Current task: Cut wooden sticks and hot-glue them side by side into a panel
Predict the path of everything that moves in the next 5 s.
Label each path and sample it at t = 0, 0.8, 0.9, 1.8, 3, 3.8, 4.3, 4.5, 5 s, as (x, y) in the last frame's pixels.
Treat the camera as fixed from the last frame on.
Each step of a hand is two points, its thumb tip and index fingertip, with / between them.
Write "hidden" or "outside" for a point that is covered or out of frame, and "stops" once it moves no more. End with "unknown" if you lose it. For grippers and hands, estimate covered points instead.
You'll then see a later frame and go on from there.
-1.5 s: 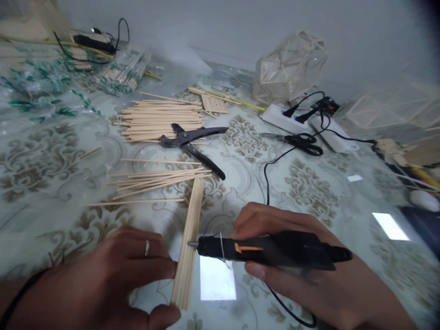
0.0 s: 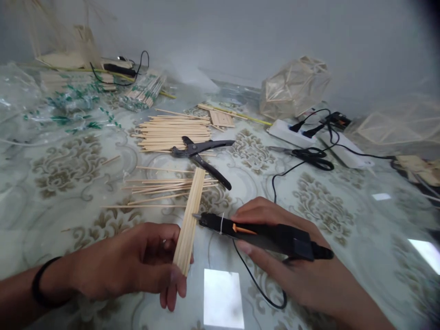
black hot glue gun: (261, 237) (263, 247) (261, 246) (256, 243) (262, 251) (262, 252) (261, 253) (257, 253) (255, 253)
right hand: (236, 241)/(232, 228) (235, 255)/(231, 241) (235, 255)/(231, 240) (236, 252)/(230, 239) (237, 259)/(232, 247) (237, 261)/(232, 250) (236, 262)/(232, 252) (235, 258)/(229, 249) (232, 257)/(227, 250)

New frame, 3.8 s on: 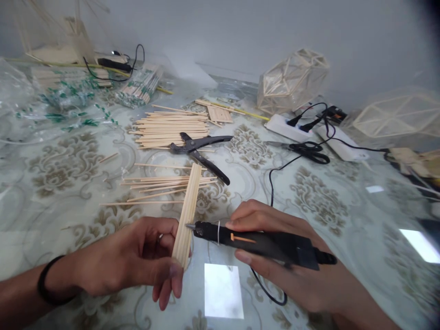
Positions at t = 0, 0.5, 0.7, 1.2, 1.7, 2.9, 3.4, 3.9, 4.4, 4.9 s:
wooden stick panel: (188, 214) (188, 214) (186, 216) (186, 214) (186, 215) (186, 215) (186, 215) (188, 211) (190, 206) (193, 204)
black hot glue gun: (260, 243) (259, 243) (256, 243) (253, 244) (254, 247) (255, 250) (256, 255) (255, 254) (256, 253) (261, 246)
left hand: (190, 268)/(179, 269) (188, 269)/(179, 269) (190, 265)/(182, 270) (193, 280)/(186, 274) (193, 281)/(189, 276) (195, 283)/(188, 275) (194, 279)/(187, 271) (193, 280)/(188, 268) (192, 261)/(185, 269) (195, 263)/(186, 268)
right hand: (236, 252)/(232, 242) (235, 253)/(231, 244) (234, 250)/(228, 241) (231, 249)/(227, 242) (232, 252)/(226, 246) (234, 255)/(226, 249) (233, 258)/(226, 256) (233, 259)/(226, 254) (234, 257)/(229, 253) (238, 250)/(230, 243)

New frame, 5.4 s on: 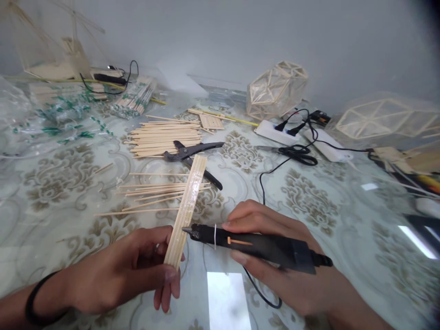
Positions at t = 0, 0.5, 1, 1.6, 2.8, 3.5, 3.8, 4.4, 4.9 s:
wooden stick panel: (186, 210) (188, 215) (191, 221) (190, 221) (178, 222) (179, 218) stops
black hot glue gun: (256, 246) (266, 234) (283, 204) (271, 210) (240, 248) (244, 255) stops
left hand: (184, 271)/(179, 283) (186, 279)/(177, 291) (189, 294)/(175, 296) (191, 294)/(177, 295) (187, 287)/(183, 269) (187, 276)/(175, 269) (190, 274)/(175, 268) stops
right hand: (233, 249)/(228, 240) (239, 235)/(235, 224) (252, 203)/(255, 194) (246, 211)/(244, 203) (225, 252)/(216, 247) (223, 261)/(217, 255) (223, 262)/(218, 254) (220, 263)/(217, 257) (224, 263)/(219, 258)

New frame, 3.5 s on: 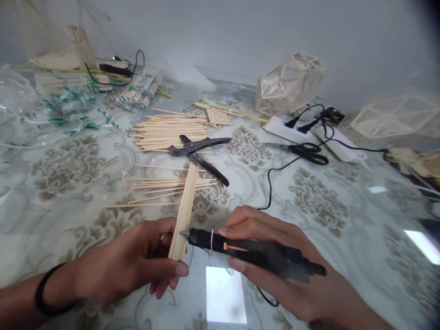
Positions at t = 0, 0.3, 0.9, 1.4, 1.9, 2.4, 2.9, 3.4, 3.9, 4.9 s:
right hand: (231, 257)/(225, 252) (231, 258)/(226, 251) (228, 259)/(225, 254) (231, 260)/(227, 254) (231, 261)/(227, 257) (231, 266)/(225, 260) stops

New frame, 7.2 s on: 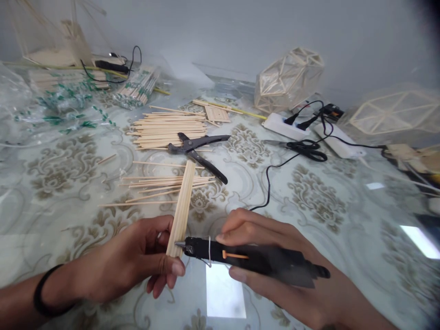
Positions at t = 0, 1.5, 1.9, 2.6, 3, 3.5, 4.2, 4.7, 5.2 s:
wooden stick panel: (183, 209) (183, 209) (186, 199) (183, 204) (185, 204) (183, 202) (185, 201) (179, 196) (178, 197)
black hot glue gun: (253, 258) (252, 258) (248, 253) (243, 257) (244, 261) (244, 256) (254, 251) (249, 259) (246, 257)
left hand: (198, 264)/(180, 259) (194, 265)/(177, 260) (183, 240)/(179, 263) (178, 229)/(176, 261) (177, 230)/(173, 257) (177, 228)/(169, 252) (174, 227)/(165, 248) stops
right hand: (230, 268)/(228, 264) (230, 272)/(226, 264) (226, 264)/(221, 257) (226, 269)/(221, 263) (223, 272)/(219, 264) (225, 265)/(219, 261) (230, 262)/(224, 254) (227, 268)/(221, 261) (224, 265)/(218, 259)

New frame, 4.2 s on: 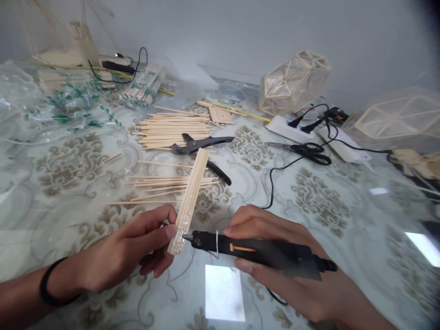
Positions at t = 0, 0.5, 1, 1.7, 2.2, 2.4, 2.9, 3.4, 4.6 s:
black hot glue gun: (259, 251) (254, 258) (252, 257) (252, 261) (251, 257) (252, 254) (253, 262) (251, 259) (259, 246)
left hand: (179, 226)/(170, 246) (177, 222)/(169, 243) (179, 225)/(170, 245) (177, 224)/(169, 243) (180, 222)/(170, 241) (180, 223)/(171, 242) (181, 224)/(169, 242) (181, 224)/(169, 243) (182, 232)/(167, 254)
right hand: (236, 261)/(230, 252) (232, 267)/(226, 259) (229, 264)/(223, 258) (232, 270)/(225, 261) (228, 263)/(223, 256) (229, 261)/(223, 255) (228, 270)/(224, 261) (228, 268)/(223, 262) (234, 253)/(228, 240)

